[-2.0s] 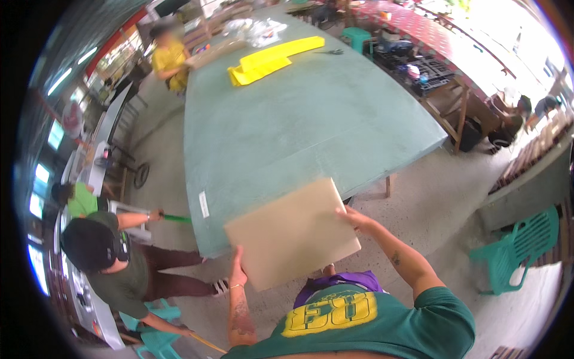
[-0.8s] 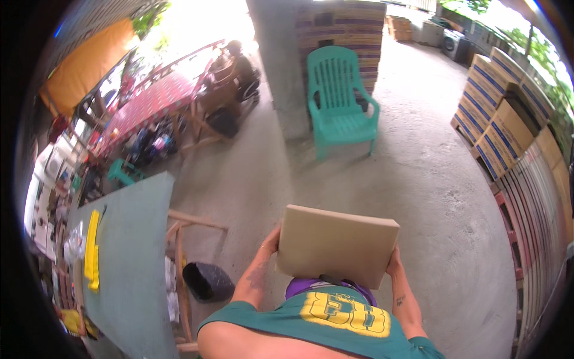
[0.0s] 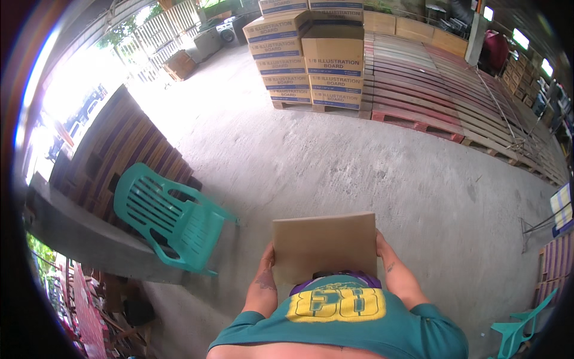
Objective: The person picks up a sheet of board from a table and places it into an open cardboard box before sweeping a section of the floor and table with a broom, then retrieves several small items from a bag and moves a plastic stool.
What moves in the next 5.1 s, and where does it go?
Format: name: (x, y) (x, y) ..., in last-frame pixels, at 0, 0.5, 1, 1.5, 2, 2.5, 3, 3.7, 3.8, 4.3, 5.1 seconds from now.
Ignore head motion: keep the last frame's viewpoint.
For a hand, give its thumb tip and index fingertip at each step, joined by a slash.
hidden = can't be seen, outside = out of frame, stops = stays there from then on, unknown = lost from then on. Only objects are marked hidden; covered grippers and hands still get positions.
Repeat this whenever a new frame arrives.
brown paper-wrapped board pack: (325, 248) (334, 178) (332, 127) (328, 75) (319, 10) (330, 29) (332, 37) (325, 45) (326, 50) (326, 49) hidden
left hand: (281, 237)/(290, 241) (292, 169)/(299, 174) (292, 121)/(300, 128) (302, 73)/(299, 79) outside (332, 21)/(327, 14) (321, 30)/(320, 22) (321, 34)/(320, 33) (324, 41)/(322, 40) (325, 41)/(322, 42) (294, 41)/(288, 44)
right hand: (365, 227)/(357, 229) (369, 158)/(362, 163) (364, 115)/(357, 120) (354, 70)/(351, 71) (353, 30)/(356, 27) (352, 40)/(352, 40) (341, 52)/(342, 58) (335, 52)/(335, 57) (335, 54)/(336, 61) (334, 56)/(336, 62) (309, 22)/(307, 21)

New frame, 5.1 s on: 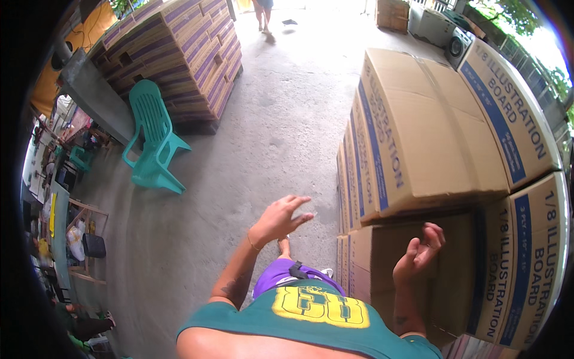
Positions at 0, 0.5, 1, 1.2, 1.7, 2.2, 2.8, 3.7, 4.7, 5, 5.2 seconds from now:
left hand: (312, 218)/(310, 199) (256, 157)/(253, 147) (267, 109)/(264, 107) (260, 80)/(256, 79) (267, 53)/(264, 55) (280, 41)/(277, 44) (249, 60)/(250, 62) (233, 38)/(234, 40) (217, 30)/(218, 31) (205, 28)/(206, 30) (204, 30)/(204, 32)
right hand: (416, 239)/(427, 226) (294, 199)/(296, 188) (289, 125)/(289, 122) (287, 91)/(287, 88) (309, 81)/(309, 85) (320, 65)/(321, 64) (293, 37)/(293, 37) (260, 21)/(260, 23) (244, 20)/(243, 21) (232, 16)/(231, 17) (221, 13)/(221, 15)

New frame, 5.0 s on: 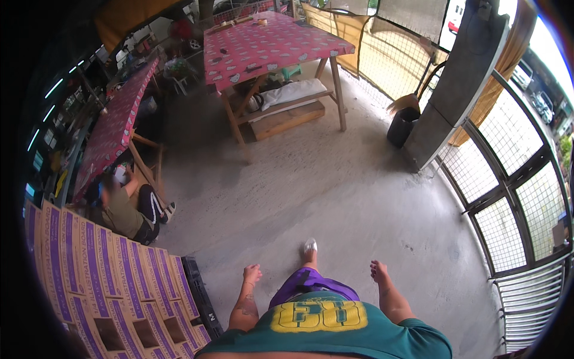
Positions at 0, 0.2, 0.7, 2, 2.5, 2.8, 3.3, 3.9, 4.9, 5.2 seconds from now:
straw broom with blue handle: (415, 95) (415, 95) (415, 95) (415, 95) (415, 95) (415, 95) (415, 95) (424, 89) (377, 39) (331, 15)
left hand: (260, 265)/(260, 268) (264, 250)/(262, 254) (331, 139)/(327, 144) (386, 68)/(385, 71) (391, 62)/(389, 65) (387, 63)/(385, 66) (384, 58)/(383, 61) (377, 65)/(375, 68) (381, 21)/(385, 26) (353, 19)/(348, 17)
right hand: (374, 261)/(370, 261) (368, 221)/(364, 221) (400, 199)/(398, 201) (478, 3)/(480, 1) unknown

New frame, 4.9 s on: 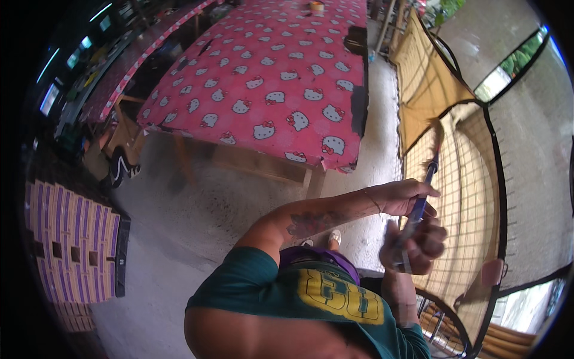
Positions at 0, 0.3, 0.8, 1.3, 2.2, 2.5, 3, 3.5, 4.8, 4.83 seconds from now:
straw broom with blue handle: (430, 175) (386, 57) (147, 111) (316, 157) (317, 179) (314, 97) (204, 95) (361, 90) (353, 43) (343, 39)
left hand: (439, 189)/(436, 207) (336, 138)/(339, 116) (159, 136)/(150, 124) (252, 224)/(257, 194) (283, 255)/(286, 227) (292, 183)/(291, 153) (234, 95)/(226, 94) (356, 114)/(352, 91) (360, 42)/(353, 33) (355, 40)/(348, 31)
right hand: (389, 230)/(408, 251) (329, 213)/(324, 200) (339, 207)/(337, 198) (359, 167)/(361, 160) (400, 178)/(396, 176) (418, 163)/(411, 159) (432, 183)/(429, 182) (399, 109)/(396, 109) (393, 16)/(391, 17) (393, 12)/(391, 13)

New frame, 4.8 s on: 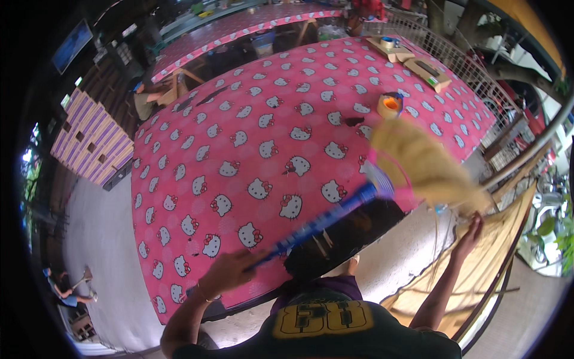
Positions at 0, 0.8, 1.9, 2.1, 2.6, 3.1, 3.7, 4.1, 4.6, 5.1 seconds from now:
straw broom with blue handle: (359, 197) (242, 100) (386, 95) (416, 132) (494, 106) (488, 122) (508, 90) (446, 44) (265, 63) (137, 94)
tape roll in orange and blue dispenser: (389, 106) (385, 110) (485, 235) (478, 239) (476, 246) (470, 226) (452, 162) (403, 161) (394, 148) (386, 143)
left hand: (253, 269)/(264, 245) (252, 120)/(246, 120) (360, 144)/(362, 124) (382, 177)/(389, 157) (467, 125)/(471, 113) (472, 134)/(476, 127) (478, 134)/(476, 111) (428, 174)/(418, 128) (321, 228)/(271, 206) (261, 291)/(191, 278)
right hand: (474, 219)/(474, 212) (383, 124)/(390, 110) (472, 241)/(482, 239) (466, 245)/(475, 244) (465, 252)/(473, 251) (465, 234)/(471, 230) (455, 181)/(459, 168) (411, 181)/(412, 164) (399, 164)/(401, 148) (392, 160)/(399, 140)

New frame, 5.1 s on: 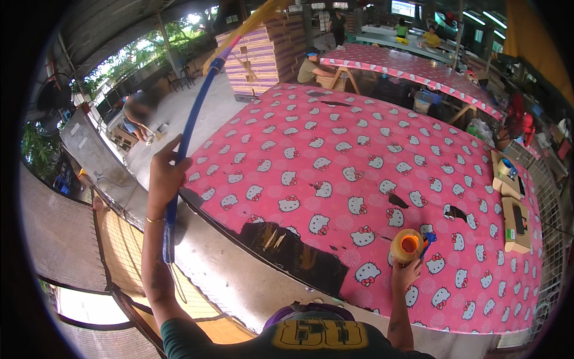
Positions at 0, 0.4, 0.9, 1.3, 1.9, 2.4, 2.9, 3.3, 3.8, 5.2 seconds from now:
straw broom with blue handle: (212, 75) (205, 62) (230, 53) (237, 42) (269, 98) (289, 108) (312, 157) (313, 233) (309, 245) (312, 245)
left hand: (188, 163)/(182, 138) (173, 155)/(168, 127) (181, 144)/(178, 114) (183, 130)/(181, 101) (213, 112)/(221, 125) (219, 118)/(229, 129) (257, 223)/(267, 215) (263, 294)/(273, 284) (268, 312)/(269, 299) (271, 311)/(271, 299)
right hand: (396, 260)/(417, 251) (396, 259)/(418, 249) (395, 258)/(417, 248) (395, 258)/(417, 248) (395, 258)/(418, 248) (395, 258)/(417, 248) (415, 239)/(428, 230) (371, 199)/(374, 193) (340, 184)/(345, 187) (332, 178)/(333, 179)

